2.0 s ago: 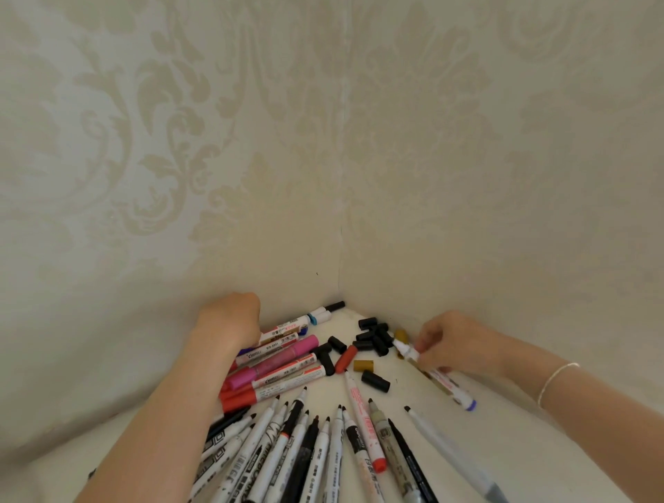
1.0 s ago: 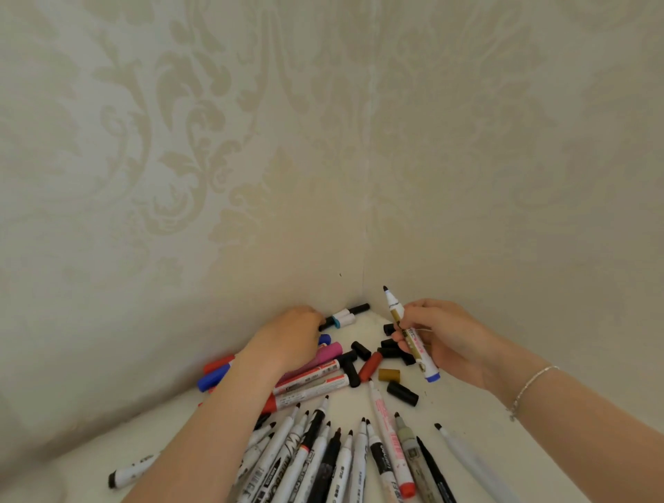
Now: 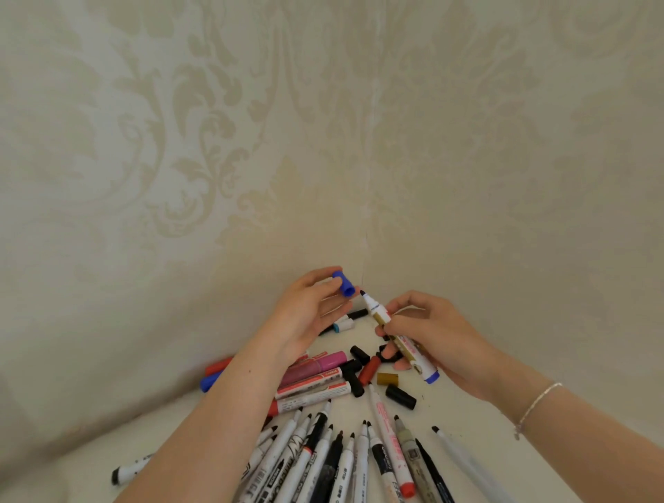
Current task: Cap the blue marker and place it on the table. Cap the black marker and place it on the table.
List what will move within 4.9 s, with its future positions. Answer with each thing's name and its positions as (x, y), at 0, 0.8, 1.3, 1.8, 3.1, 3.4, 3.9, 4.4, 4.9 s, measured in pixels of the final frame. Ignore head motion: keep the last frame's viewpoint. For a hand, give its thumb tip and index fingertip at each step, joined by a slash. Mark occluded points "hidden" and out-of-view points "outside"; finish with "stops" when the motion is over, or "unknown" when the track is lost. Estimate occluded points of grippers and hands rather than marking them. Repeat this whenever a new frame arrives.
white and gold marker with blue end: (400, 338) (392, 322) (384, 312) (372, 285) (277, 363) (286, 361) (276, 381) stops
blue marker cap: (343, 283) (351, 275) (350, 279) (348, 269) (248, 360) (257, 358) (237, 368) (216, 379) (216, 379)
left hand: (341, 281)/(347, 269) (354, 274)/(364, 264) (360, 276)/(365, 266) (368, 273)/(365, 256) (267, 357)/(266, 343) (271, 357)/(277, 342) (296, 415)/(294, 409) (338, 449)/(330, 441) (364, 419)/(338, 427)
right hand: (380, 331)/(378, 318) (379, 307)/(372, 296) (378, 298)/(373, 291) (364, 280)/(368, 283) (387, 395)/(386, 391) (379, 436)/(386, 422) (387, 432)/(391, 431) (391, 380)/(379, 370) (372, 359)/(362, 357)

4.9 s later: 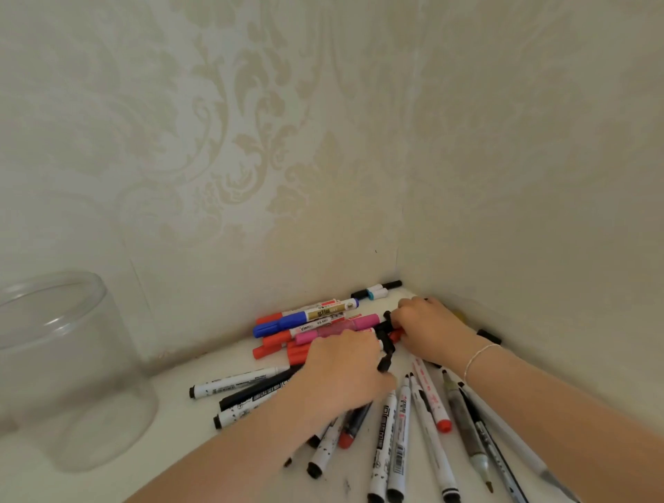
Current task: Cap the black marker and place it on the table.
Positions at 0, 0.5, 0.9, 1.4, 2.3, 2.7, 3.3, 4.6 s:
black marker with red end: (363, 404) (360, 332) (359, 322) (364, 298) (356, 288) (318, 323) hidden (315, 323)
red marker cap: (395, 334) (411, 263) (394, 263) (395, 261) (384, 280) (346, 315) stops
white marker with pink label: (428, 389) (428, 389) (428, 389) (428, 389) (428, 389) (428, 389) (428, 389) (342, 270)
left hand: (391, 367)/(369, 369) (373, 310)/(380, 313) (375, 301)/(385, 299) (378, 275)/(390, 280) (372, 276)/(375, 299) (339, 315)/(336, 309) (332, 309)/(336, 305) (352, 262)/(366, 271)
right hand: (402, 322)/(393, 321) (413, 258)/(409, 243) (400, 260)/(394, 247) (402, 256)/(396, 247) (388, 268)/(388, 271) (422, 309)/(417, 306) (429, 354)/(434, 350) (385, 335)/(383, 329)

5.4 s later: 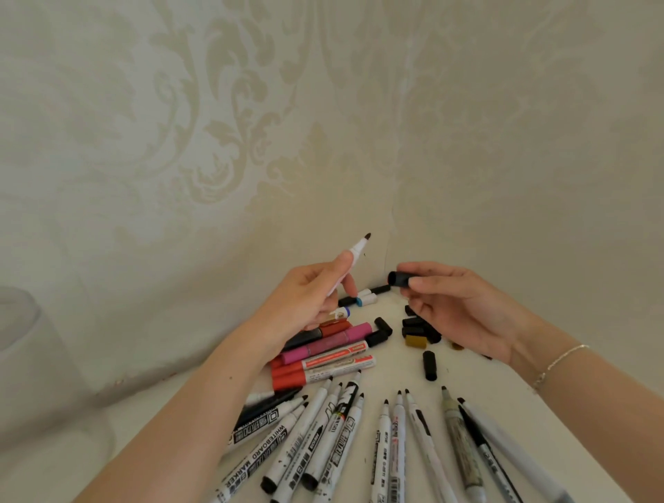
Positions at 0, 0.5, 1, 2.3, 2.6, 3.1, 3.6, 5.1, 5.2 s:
white marker with pink label: (340, 272) (344, 281) (346, 286) (314, 270) (314, 268) (329, 275) (339, 288) (343, 326) (356, 328)
short black marker cap: (402, 279) (399, 261) (382, 271) (408, 373) stops
short black marker cap: (376, 338) (376, 338) (376, 338) (373, 339) (382, 285) (391, 270) (376, 262) (374, 280) (347, 272)
left hand: (353, 252)/(357, 295) (363, 272)/(346, 301) (367, 276)/(372, 266) (332, 255)/(337, 265) (329, 255)/(337, 264) (343, 261)/(353, 271) (358, 273)/(366, 284) (353, 315)/(358, 316) (358, 314)/(359, 318)
right hand: (410, 288)/(395, 271) (409, 268)/(397, 248) (385, 274)/(385, 260) (369, 333)/(366, 329) (386, 284)/(372, 276) (398, 267)/(387, 259) (383, 266)/(388, 257) (365, 290)/(358, 291) (350, 291)/(341, 297)

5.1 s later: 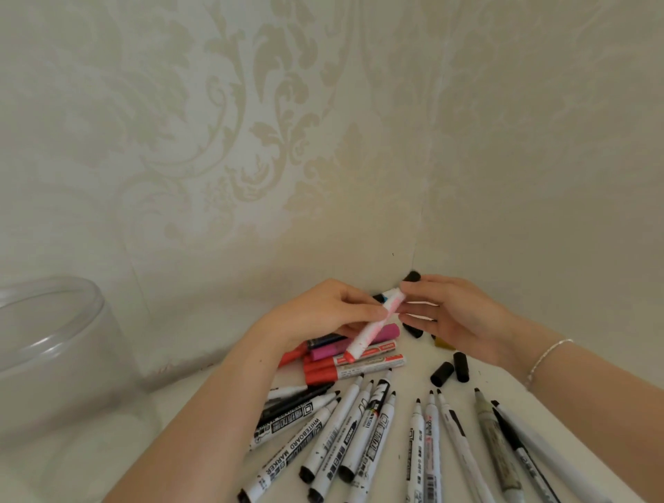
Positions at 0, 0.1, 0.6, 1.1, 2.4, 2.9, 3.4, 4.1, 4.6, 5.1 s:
white marker with pink label: (376, 325) (389, 327) (338, 311) stops
short black marker cap: (411, 279) (384, 270) (314, 318) (306, 323) stops
slim black marker: (527, 458) (527, 458) (527, 458) (527, 458) (552, 483) (470, 355) (388, 298) (356, 278) (349, 268) (356, 274)
black pen cap with clip: (407, 290) (407, 290) (407, 290) (407, 290) (407, 290) (407, 290) (407, 290) (407, 290) (403, 292) (417, 241)
left hand: (387, 314)/(391, 315) (393, 313)/(392, 316) (305, 313)/(316, 301) (304, 313)/(312, 307) (422, 369)/(424, 368) (475, 353)/(482, 316) (387, 303)/(399, 278) (354, 283)/(367, 258) (349, 274)/(362, 249) (357, 278)/(375, 252)
right hand: (398, 289)/(390, 290) (383, 290)/(374, 295) (345, 311)/(323, 305) (342, 286)/(330, 285) (511, 445)/(546, 441) (465, 346)/(458, 358) (487, 322)/(460, 314) (454, 300)/(423, 278) (413, 291)/(406, 291) (418, 240)/(391, 233)

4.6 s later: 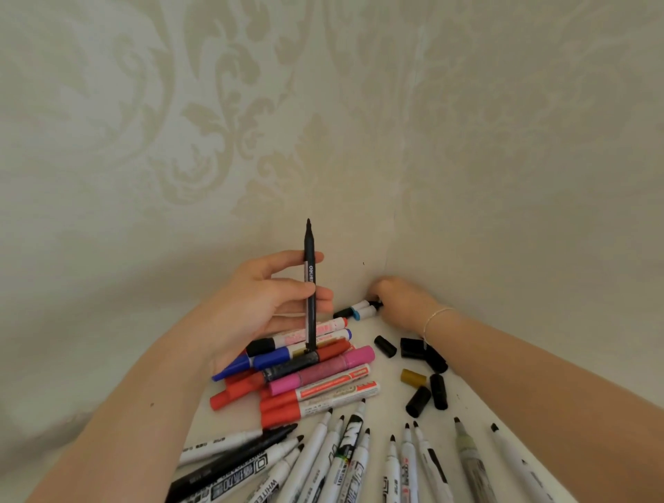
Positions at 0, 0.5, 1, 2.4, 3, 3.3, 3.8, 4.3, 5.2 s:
slim black marker: (310, 284) (319, 292) (332, 304) (313, 284) (337, 299) (281, 326) (297, 331) stops
black pen cap with clip: (376, 304) (391, 251) (383, 242) (347, 257) (310, 294) (261, 334) hidden hidden hidden
left hand: (313, 290)/(327, 261) (322, 295)/(343, 264) (334, 310)/(362, 281) (336, 270)/(349, 285) (290, 329)/(287, 330) (239, 331)/(236, 333) (259, 321)/(261, 321) (274, 316)/(283, 320) (296, 393)/(293, 391)
right hand: (386, 303)/(378, 302) (392, 249)/(361, 241) (387, 234)/(379, 230) (334, 261)/(344, 243) (322, 298)/(307, 290) (312, 317)/(285, 304) (350, 280)/(332, 278) (373, 314)/(358, 306) (372, 309)/(375, 318)

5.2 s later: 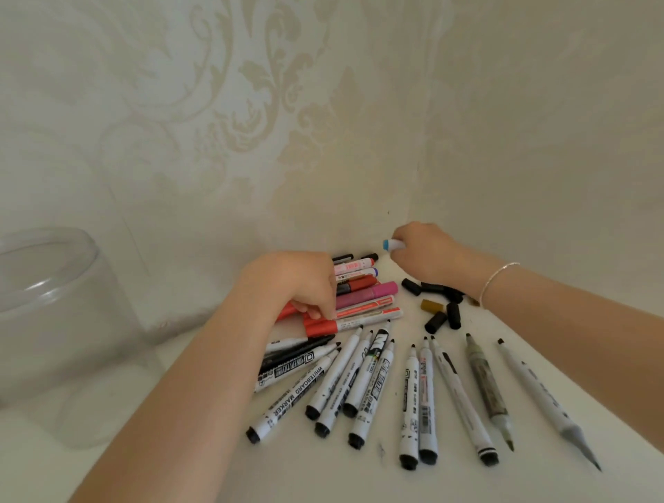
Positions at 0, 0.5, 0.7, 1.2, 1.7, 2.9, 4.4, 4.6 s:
white dual-tip marker: (545, 399) (545, 399) (545, 399) (545, 399) (530, 400) (446, 245) (400, 221) (384, 215)
white cap with light blue end: (394, 245) (429, 285) (470, 292) (498, 325) (552, 280) (504, 220) (386, 170) (356, 176)
white cap with light blue end: hidden hidden (468, 298) (489, 357) (489, 357) (489, 357) (476, 319) (475, 260)
left hand: (333, 313)/(331, 312) (352, 325)/(355, 329) (402, 342)/(407, 346) (493, 377)/(498, 378) (555, 386)/(585, 395) (492, 236)/(482, 253) (408, 178)/(403, 188) (381, 178)/(357, 166)
right hand: (397, 248)/(399, 256) (425, 292)/(427, 297) (470, 306)/(476, 316) (486, 340)/(521, 341) (540, 276)/(534, 268) (498, 218)/(489, 207) (468, 325)/(467, 307) (471, 264)/(456, 243)

